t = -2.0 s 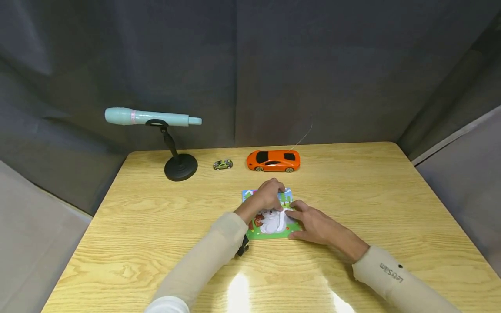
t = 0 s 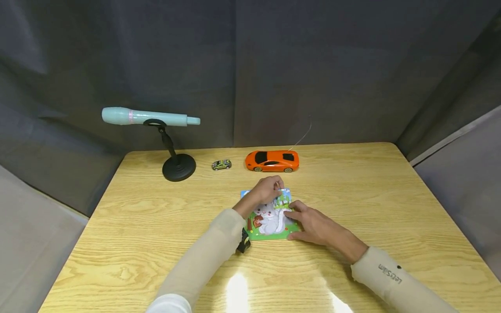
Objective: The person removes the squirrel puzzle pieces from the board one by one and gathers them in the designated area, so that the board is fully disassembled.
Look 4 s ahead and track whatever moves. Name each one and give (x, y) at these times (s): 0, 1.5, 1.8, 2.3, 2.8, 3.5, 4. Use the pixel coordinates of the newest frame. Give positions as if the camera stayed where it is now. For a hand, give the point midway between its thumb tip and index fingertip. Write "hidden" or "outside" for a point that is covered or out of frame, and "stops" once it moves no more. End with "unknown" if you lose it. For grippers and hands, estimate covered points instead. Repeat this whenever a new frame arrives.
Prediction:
puzzle piece with small trees and yellow flower: (282, 199) (223, 198) (219, 198) stops
left hand: (289, 190) (232, 187) (228, 188) (228, 189) (248, 185) (277, 198) (280, 202)

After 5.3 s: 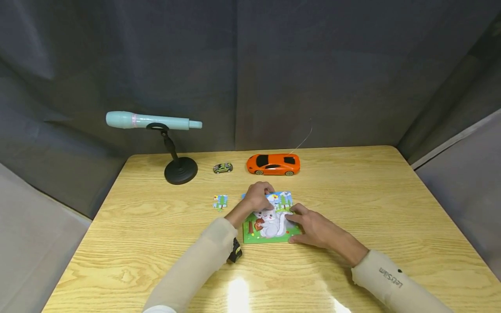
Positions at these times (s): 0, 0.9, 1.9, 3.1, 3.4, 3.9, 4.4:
puzzle piece with blue sky and squirrel ears: (270, 198) (262, 196) (203, 199) (201, 203) stops
left hand: (280, 199) (270, 190) (217, 190) (228, 187) (249, 192) (267, 208) (266, 210)

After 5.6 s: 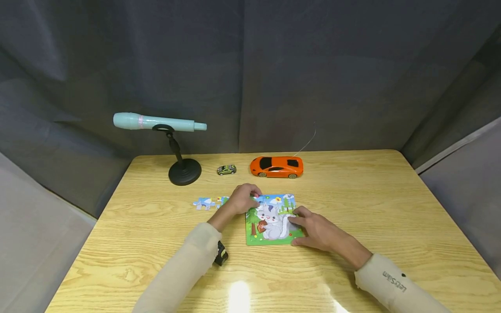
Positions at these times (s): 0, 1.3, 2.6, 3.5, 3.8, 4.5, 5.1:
puzzle piece with large green treetop: (254, 203) (227, 198) (185, 204) stops
left hand: (268, 200) (237, 186) (199, 194) (226, 186) (251, 189) (286, 213) (289, 218)

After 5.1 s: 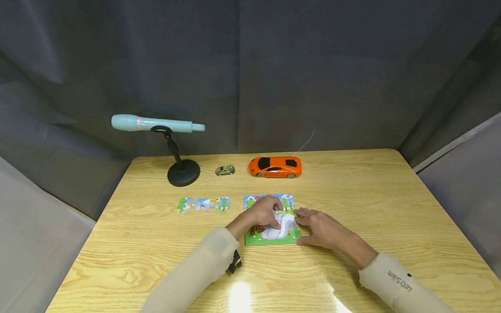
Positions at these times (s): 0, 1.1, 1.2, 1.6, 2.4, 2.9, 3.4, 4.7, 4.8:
puzzle piece with white squirrel tail: (287, 218) (284, 215) (282, 214) (261, 213) (222, 218) (219, 222) (214, 223) stops
left hand: (288, 218) (287, 206) (285, 204) (265, 201) (230, 208) (228, 213) (230, 204) (276, 213) (276, 214)

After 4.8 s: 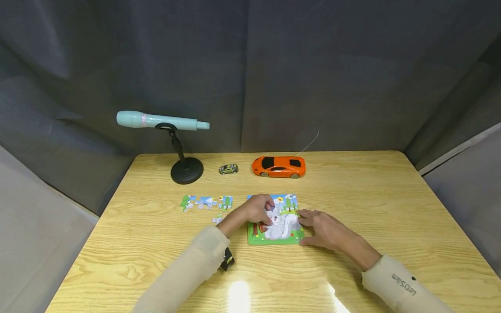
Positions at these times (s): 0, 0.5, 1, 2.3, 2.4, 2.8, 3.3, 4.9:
puzzle piece with squirrel face: (274, 217) (273, 218) (274, 217) (230, 209) (224, 210) (210, 214) (202, 220) (202, 216)
left hand: (280, 214) (279, 215) (280, 205) (238, 197) (231, 196) (214, 203) (212, 205) (264, 210)

